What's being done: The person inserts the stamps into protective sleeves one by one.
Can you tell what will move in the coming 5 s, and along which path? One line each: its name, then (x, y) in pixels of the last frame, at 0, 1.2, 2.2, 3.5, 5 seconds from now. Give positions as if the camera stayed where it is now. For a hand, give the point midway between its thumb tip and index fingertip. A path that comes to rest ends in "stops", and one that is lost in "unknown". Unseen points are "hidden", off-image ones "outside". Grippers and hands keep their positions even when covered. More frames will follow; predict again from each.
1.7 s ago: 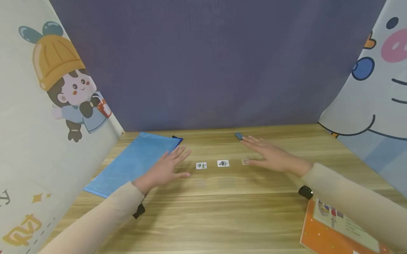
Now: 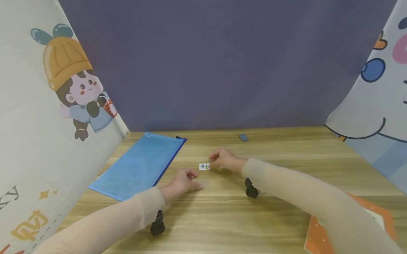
white stamp with green picture: (204, 167) (204, 167) (205, 164) (225, 141) (225, 140)
clear plastic stamp sleeve: (203, 184) (204, 184) (202, 179) (215, 150) (213, 144)
left hand: (202, 184) (201, 187) (202, 182) (215, 150) (219, 145)
right hand: (210, 164) (206, 168) (207, 165) (227, 142) (228, 141)

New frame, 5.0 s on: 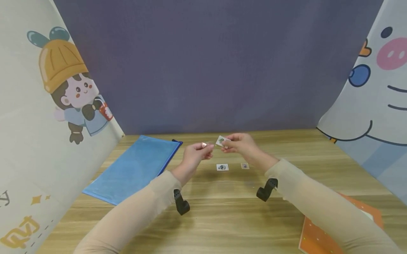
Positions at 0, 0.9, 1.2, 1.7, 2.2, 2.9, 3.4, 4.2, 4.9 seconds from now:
clear plastic stamp sleeve: (210, 146) (215, 147) (215, 148) (216, 147) (217, 146) (219, 147) (220, 147) (219, 145) (218, 143)

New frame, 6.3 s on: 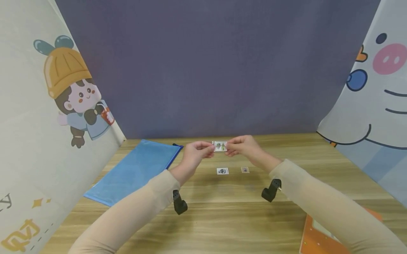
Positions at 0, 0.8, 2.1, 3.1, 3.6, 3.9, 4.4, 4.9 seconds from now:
white stamp with green picture: (220, 146) (219, 147) (216, 150) (208, 160) (204, 167) (202, 171) (200, 177) (199, 181)
clear plastic stamp sleeve: (219, 146) (218, 147) (216, 150) (208, 160) (204, 167) (202, 171) (200, 177) (199, 181)
left hand: (216, 147) (215, 148) (212, 150) (206, 160) (201, 168) (200, 173) (198, 180) (196, 183)
right hand: (227, 147) (226, 148) (224, 147) (216, 158) (211, 168) (210, 172) (206, 177) (204, 182)

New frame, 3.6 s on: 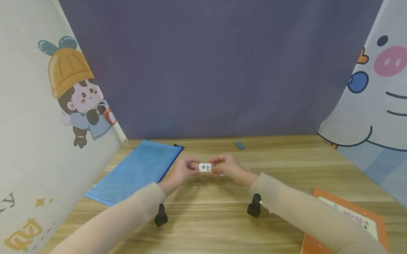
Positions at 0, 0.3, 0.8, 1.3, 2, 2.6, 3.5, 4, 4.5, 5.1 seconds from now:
white stamp with green picture: (205, 168) (204, 171) (201, 178) (200, 181) stops
clear plastic stamp sleeve: (205, 168) (204, 171) (201, 178) (200, 181) stops
left hand: (202, 169) (201, 174) (199, 180) (197, 183) (198, 184) (197, 184) (205, 177) (219, 184) (226, 190) (226, 192)
right hand: (212, 168) (211, 172) (208, 178) (205, 182) (205, 184) (205, 183) (216, 167) (222, 165) (228, 168) (227, 170)

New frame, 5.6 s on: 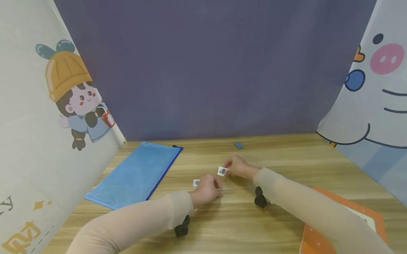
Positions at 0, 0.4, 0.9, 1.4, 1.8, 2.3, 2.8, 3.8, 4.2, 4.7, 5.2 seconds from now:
white stamp with dark picture: (223, 171) (223, 170) (223, 161) (225, 150) (227, 144) (227, 141) (226, 140) (225, 143) (223, 144) stops
clear plastic stamp sleeve: (226, 191) (225, 189) (227, 187) (221, 166) (217, 153) (215, 149) (213, 148) (210, 147) (214, 147) (216, 147) (219, 147)
left hand: (224, 194) (224, 195) (224, 190) (223, 163) (217, 153) (216, 148) (214, 148) (216, 147) (216, 145) (217, 146) (220, 147)
right hand: (227, 175) (227, 173) (227, 163) (230, 151) (232, 146) (232, 143) (230, 143) (230, 145) (229, 147) stops

